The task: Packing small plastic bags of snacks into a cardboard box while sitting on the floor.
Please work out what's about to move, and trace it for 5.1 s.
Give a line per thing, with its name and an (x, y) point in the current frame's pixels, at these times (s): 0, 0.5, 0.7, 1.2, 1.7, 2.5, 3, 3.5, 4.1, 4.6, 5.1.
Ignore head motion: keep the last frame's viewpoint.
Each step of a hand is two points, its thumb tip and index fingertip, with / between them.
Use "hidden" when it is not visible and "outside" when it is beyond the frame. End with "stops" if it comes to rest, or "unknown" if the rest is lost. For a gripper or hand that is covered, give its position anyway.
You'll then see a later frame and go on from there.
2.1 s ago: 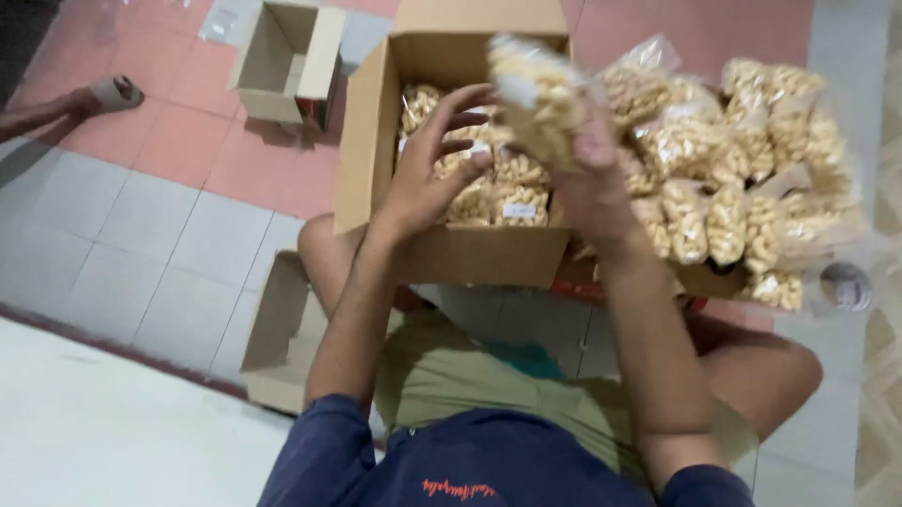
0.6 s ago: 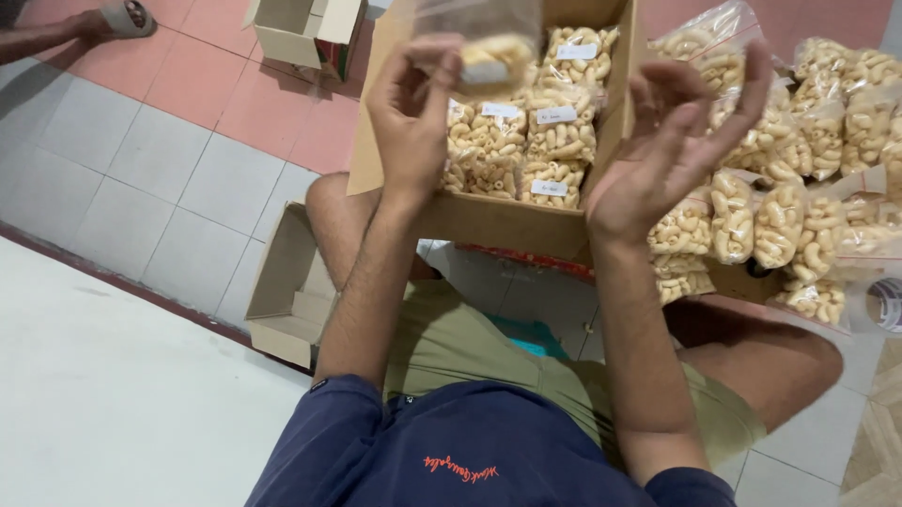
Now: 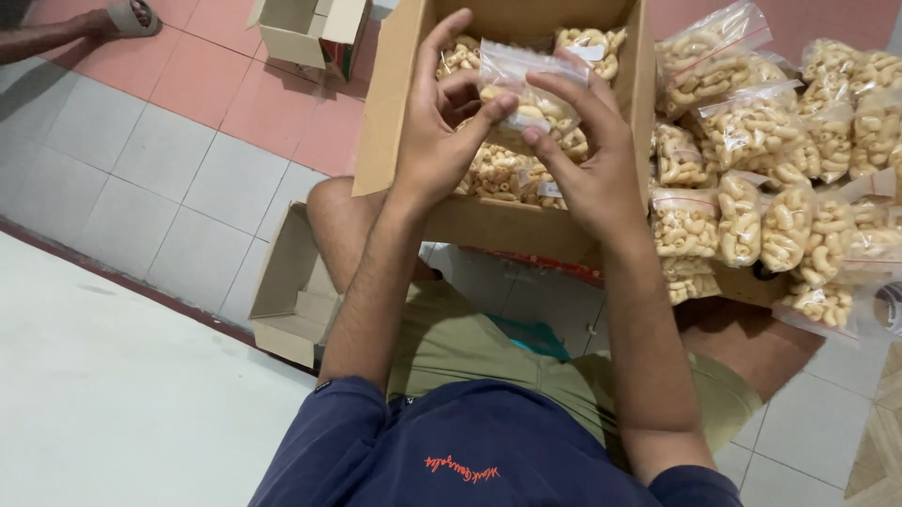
small labelled snack bag: (530, 99) (531, 113) (549, 95) (548, 84) (539, 40) (531, 61) (535, 61) (543, 59) (542, 57) (545, 62) (566, 67)
small clear snack bag: (719, 82) (719, 82) (719, 82) (719, 82) (719, 82) (719, 82) (719, 82) (702, 63) (698, 68) (795, 100) (716, 172)
left hand: (516, 97)/(468, 16) (512, 96)/(506, 38) (543, 127)/(525, 51) (540, 126)/(506, 57) (519, 66)/(492, 1) (525, 64)/(500, 53) (523, 51)/(499, 51) (523, 48)/(515, 54) (524, 52)/(515, 56) (521, 53)/(517, 53) (596, 111)/(632, 70)
right hand: (523, 126)/(531, 74) (513, 150)/(546, 87) (530, 124)/(555, 99) (553, 104)/(612, 38) (607, 97)/(647, 56) (596, 107)/(589, 104) (690, 180)/(680, 178) (719, 58)/(739, 34) (715, 56)/(737, 62) (814, 156)/(830, 179) (760, 187)/(803, 175)

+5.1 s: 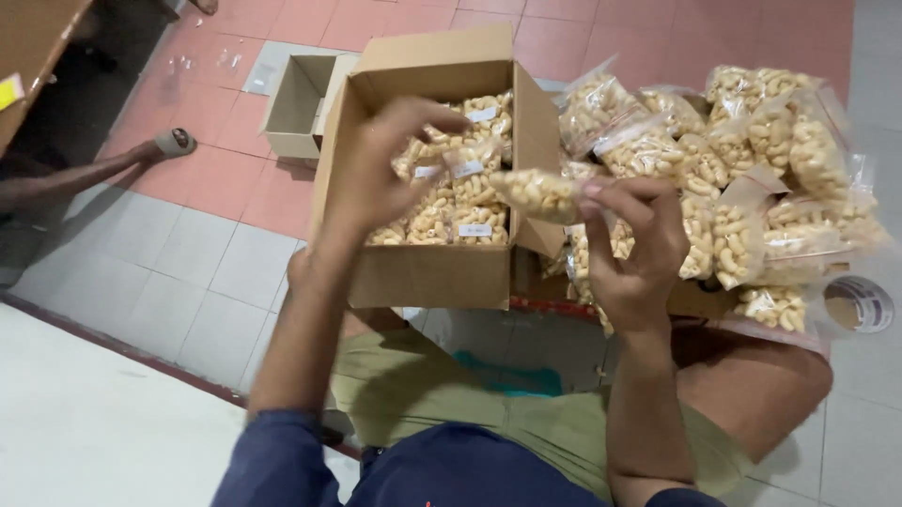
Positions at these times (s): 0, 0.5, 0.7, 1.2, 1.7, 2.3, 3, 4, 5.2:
small clear snack bag: (543, 194) (526, 187) (528, 197) (531, 201) (536, 203) (542, 200) (544, 204) (556, 196) (558, 185)
left hand: (454, 161)/(465, 126) (506, 189)/(494, 162) (509, 195)/(499, 168) (513, 194)/(515, 168) (513, 193)/(519, 174) (526, 206)/(523, 177) (529, 214)/(510, 132) (530, 222)/(521, 166) (534, 209)/(527, 157)
right hand: (583, 201)/(597, 186) (564, 238)/(591, 189) (549, 234)/(558, 187) (547, 234)/(543, 199) (544, 229)/(549, 191) (537, 229)/(574, 168) (536, 224)/(563, 195) (544, 229)/(603, 162) (563, 207)/(616, 159)

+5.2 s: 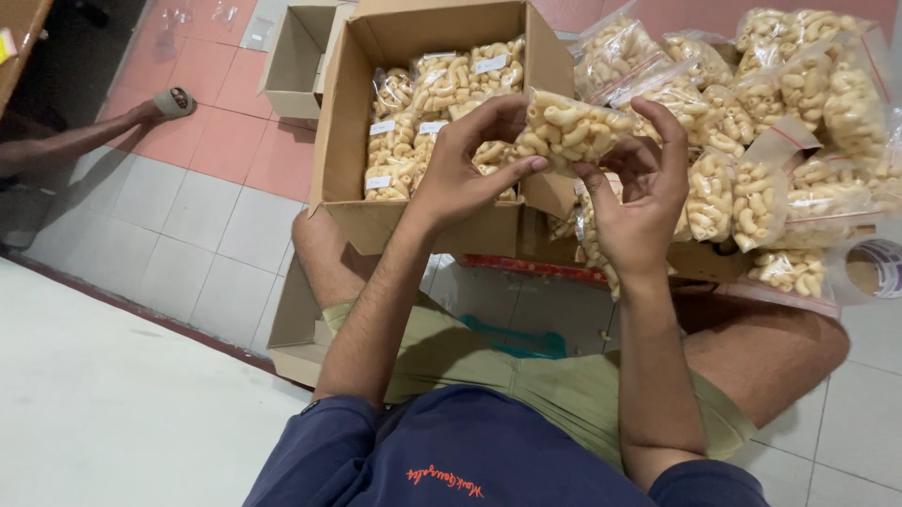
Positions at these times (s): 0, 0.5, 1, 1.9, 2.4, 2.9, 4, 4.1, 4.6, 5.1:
small clear snack bag: (571, 131) (567, 129) (414, 63) (395, 91) (399, 92) (394, 85) stops
left hand: (544, 161)/(538, 103) (539, 157)/(535, 102) (407, 84)/(359, 45) (373, 90)/(378, 75) (391, 84)/(384, 88) (501, 174)/(511, 107) (483, 170)/(517, 82) (486, 172)/(511, 92) (503, 114)/(528, 71) (506, 111)/(522, 62)
right hand: (574, 159)/(636, 103) (571, 159)/(630, 104) (542, 184)/(556, 130) (548, 191)/(547, 155) (542, 193)/(538, 162) (534, 173)/(530, 162) (616, 238)/(613, 223) (619, 238)/(617, 223) (613, 263)/(611, 250) (624, 152)/(629, 119)

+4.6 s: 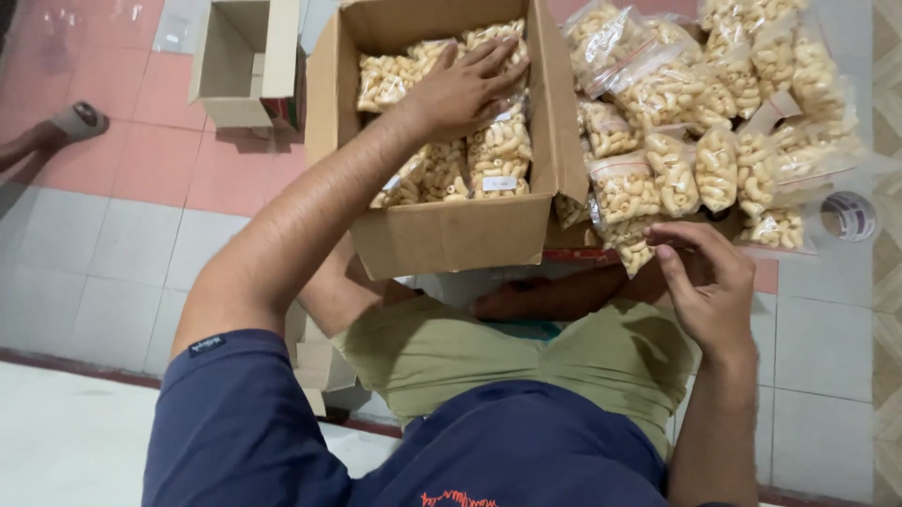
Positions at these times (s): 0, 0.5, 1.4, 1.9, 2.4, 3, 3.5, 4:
small labelled zip snack bag: (600, 39) (600, 39) (600, 39) (600, 39) (575, 33) outside (454, 76) (484, 74)
wide snack bag with red zip line: (658, 90) (658, 90) (638, 87) (635, 91) (642, 97) (650, 105) stops
left hand: (513, 105)/(532, 59) (516, 102)/(527, 51) (511, 98)/(524, 58) (510, 98)/(523, 58) (504, 101)/(520, 59) (506, 92)/(523, 53) (489, 62)/(487, 39) (415, 73)/(428, 37)
right hand: (659, 243)/(655, 230) (653, 134)/(654, 102) (648, 79)/(654, 64) (635, 91)/(664, 79) (577, 48)/(566, 8) outside (475, 95)/(496, 42) (503, 94)/(497, 55)

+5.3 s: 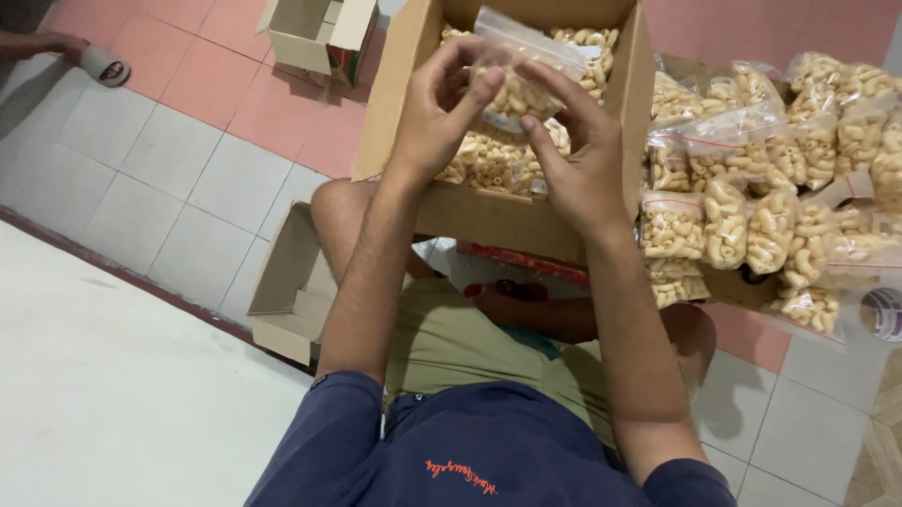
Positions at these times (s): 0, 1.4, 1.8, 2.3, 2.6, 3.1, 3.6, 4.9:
small labelled zip snack bag: (524, 73) (514, 84) (513, 74) (508, 77) stops
left hand: (500, 76)/(499, 56) (487, 71)/(482, 59) (487, 69)/(484, 64) stops
right hand: (520, 119)/(527, 62) (496, 138)/(523, 65) (496, 137)/(518, 64) (493, 136)/(512, 65) (493, 135)/(512, 67) stops

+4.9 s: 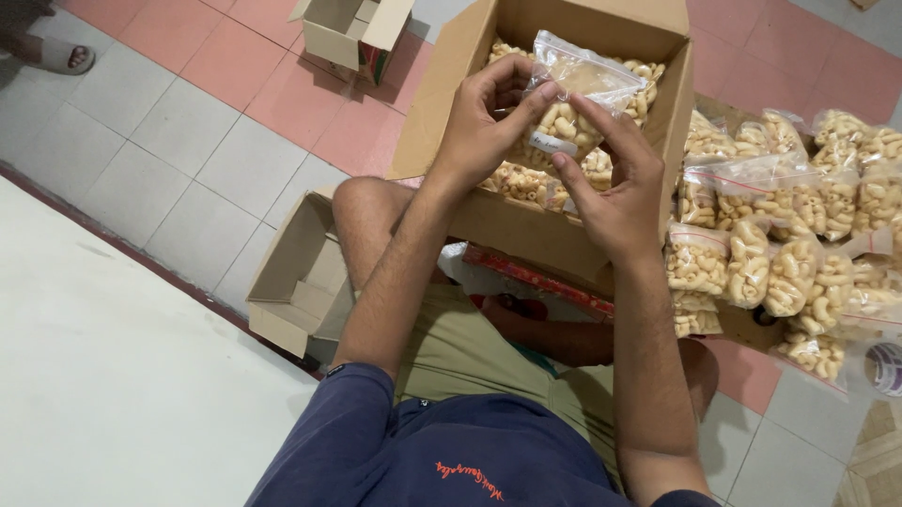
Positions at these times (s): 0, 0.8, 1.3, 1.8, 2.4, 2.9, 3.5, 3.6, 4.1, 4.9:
small labelled zip snack bag: (576, 101) (576, 101) (578, 100) (591, 95) (587, 96) (588, 97) (588, 98) (588, 97) (579, 101) (593, 119)
left hand: (554, 88)/(551, 87) (555, 89)/(549, 89) (554, 87)/(546, 97) (563, 98)/(560, 93) (561, 96)/(556, 99) (560, 96)/(552, 101) (562, 96)/(551, 103) (561, 97)/(556, 101) (560, 98)/(553, 109) (583, 129)/(593, 68)
right hand: (553, 152)/(578, 94) (551, 152)/(576, 95) (554, 152)/(581, 93) (566, 143)/(591, 90) (562, 143)/(586, 91) (561, 144)/(585, 93) (562, 146)/(587, 93) (563, 144)/(588, 92) (545, 160)/(597, 82) (572, 135)/(617, 105)

